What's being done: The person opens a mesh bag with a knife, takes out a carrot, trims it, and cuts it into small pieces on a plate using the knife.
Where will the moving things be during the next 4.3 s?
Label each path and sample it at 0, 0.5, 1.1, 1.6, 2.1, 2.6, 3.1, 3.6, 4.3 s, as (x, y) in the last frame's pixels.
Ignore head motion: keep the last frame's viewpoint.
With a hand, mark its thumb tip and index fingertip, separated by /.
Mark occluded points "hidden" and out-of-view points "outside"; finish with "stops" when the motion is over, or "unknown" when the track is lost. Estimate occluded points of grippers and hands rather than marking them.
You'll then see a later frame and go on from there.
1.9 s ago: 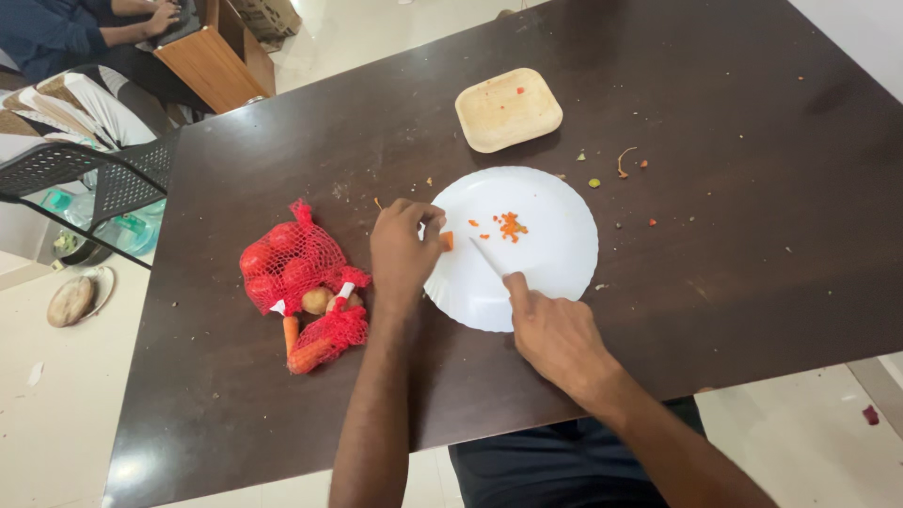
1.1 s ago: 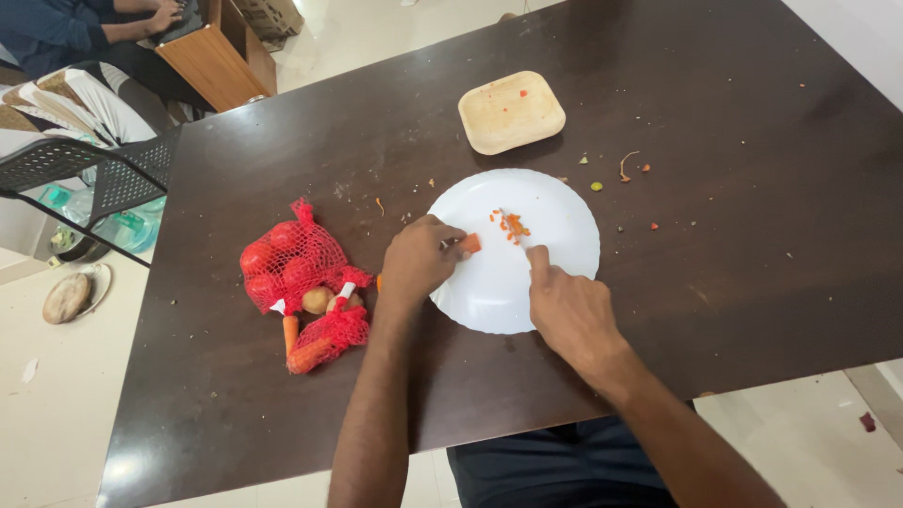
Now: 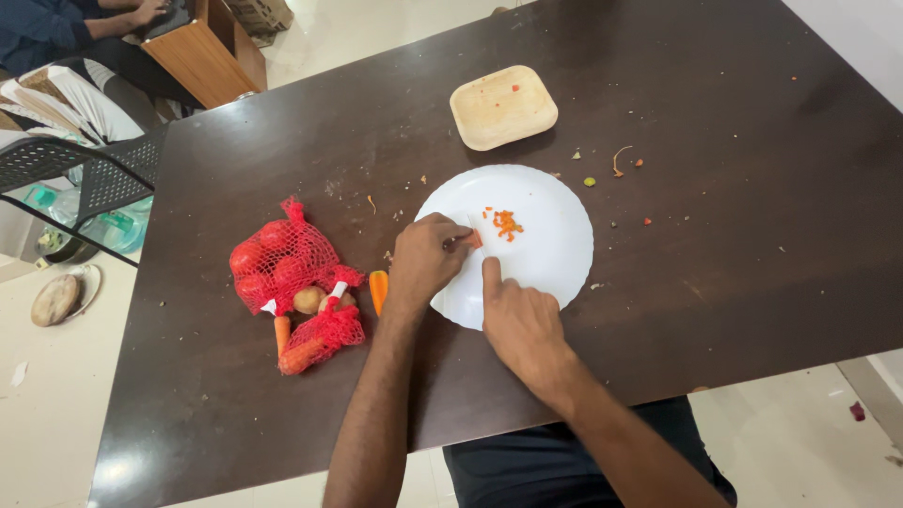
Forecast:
yellow-handled knife: (488, 260) (494, 271) (521, 276) (510, 273) (507, 267) (502, 263) (517, 272) (502, 270) (504, 278)
right hand: (499, 298)/(498, 273) (514, 317)/(511, 287) (531, 308)/(538, 288) (522, 303)/(527, 281) (519, 298)/(522, 277) (521, 303)/(518, 277) (537, 314)/(533, 285) (524, 309)/(520, 280) (529, 321)/(525, 299)

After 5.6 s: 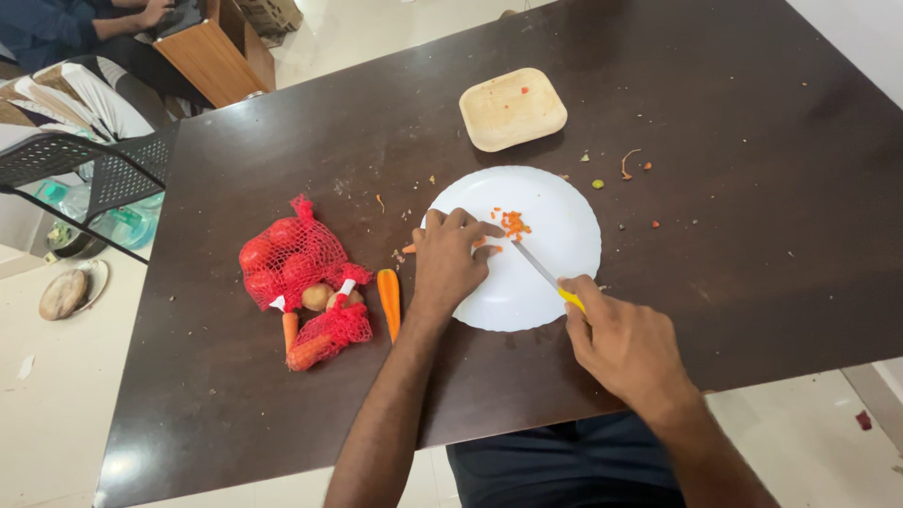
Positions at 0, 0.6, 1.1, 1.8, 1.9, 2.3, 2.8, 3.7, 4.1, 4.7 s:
yellow-handled knife: (549, 278) (540, 277) (541, 272) (518, 269) (515, 265) (527, 273) (522, 268) (501, 261) (512, 281) (525, 279)
left hand: (490, 250)/(499, 235) (494, 249)/(492, 239) (484, 238)/(491, 227) (491, 240)/(491, 235) (489, 241)/(491, 235) (483, 239)/(486, 234) (473, 246)/(477, 237) (476, 240)/(473, 232) (468, 240)/(466, 238) (478, 244)/(477, 241)
right hand: (570, 308)/(567, 287) (553, 304)/(555, 285) (555, 300)/(558, 280) (532, 306)/(532, 275) (535, 305)/(532, 276) (545, 309)/(545, 285) (535, 298)/(538, 274) (524, 297)/(520, 278) (536, 322)/(534, 290) (538, 311)/(544, 288)

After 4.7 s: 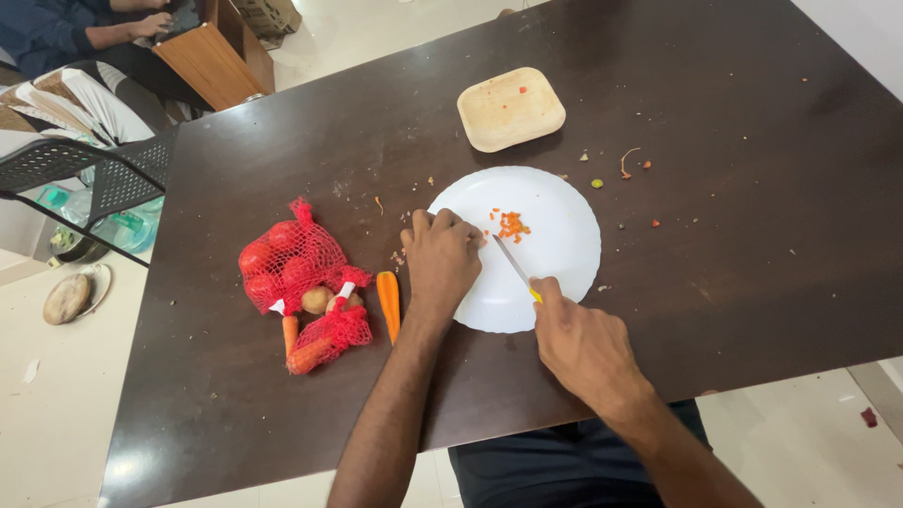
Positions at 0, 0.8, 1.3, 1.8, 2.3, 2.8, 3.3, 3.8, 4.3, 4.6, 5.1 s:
yellow-handled knife: (523, 278) (504, 275) (524, 275) (513, 272) (501, 276) (492, 266) (512, 286) (520, 281) (533, 270) (525, 274) (510, 284)
left hand: (476, 244)/(476, 241) (478, 244)/(476, 240) (470, 242)/(469, 238) (462, 243)/(470, 233) (467, 247)/(468, 243) (470, 244)/(466, 242) (449, 243)/(463, 226) (475, 257)/(478, 231) (487, 254)/(490, 242) (483, 252)/(480, 245) (480, 251)/(481, 247)
right hand: (537, 311)/(543, 287) (526, 315)/(523, 289) (538, 308)/(539, 286) (525, 304)/(530, 282) (516, 307)/(517, 284) (518, 304)/(511, 282) (532, 323)/(533, 295) (541, 302)/(541, 288) (550, 293)/(549, 277) (537, 303)/(541, 280) (524, 313)/(527, 290)

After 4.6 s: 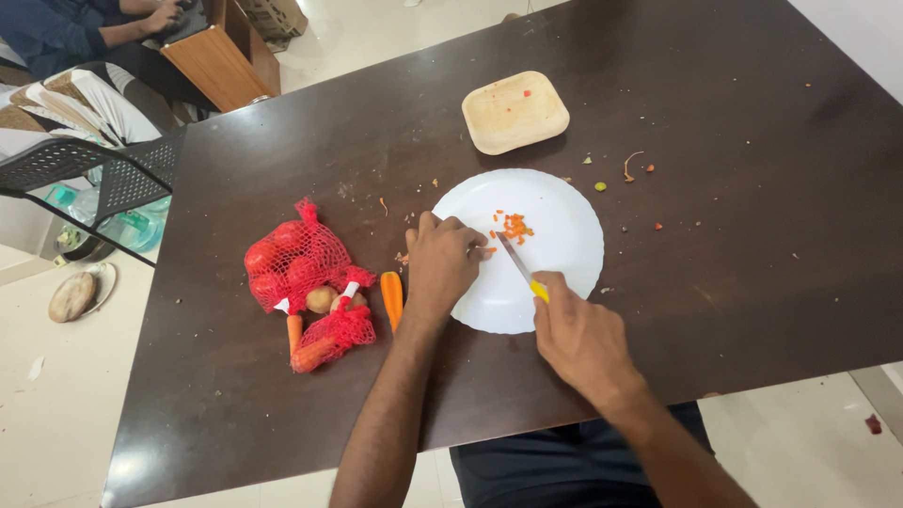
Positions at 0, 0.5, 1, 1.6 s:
yellow-handled knife: (526, 274) (511, 284) (508, 282) (513, 276)
small carrot piece: (485, 251) (483, 250) (480, 244) (468, 238)
left hand: (484, 252)/(481, 245) (482, 251)/(482, 247) (480, 244)/(472, 243) (455, 239)/(461, 228)
right hand: (539, 303)/(543, 280) (525, 313)/(528, 290) (529, 324)/(525, 294) (529, 307)/(528, 284)

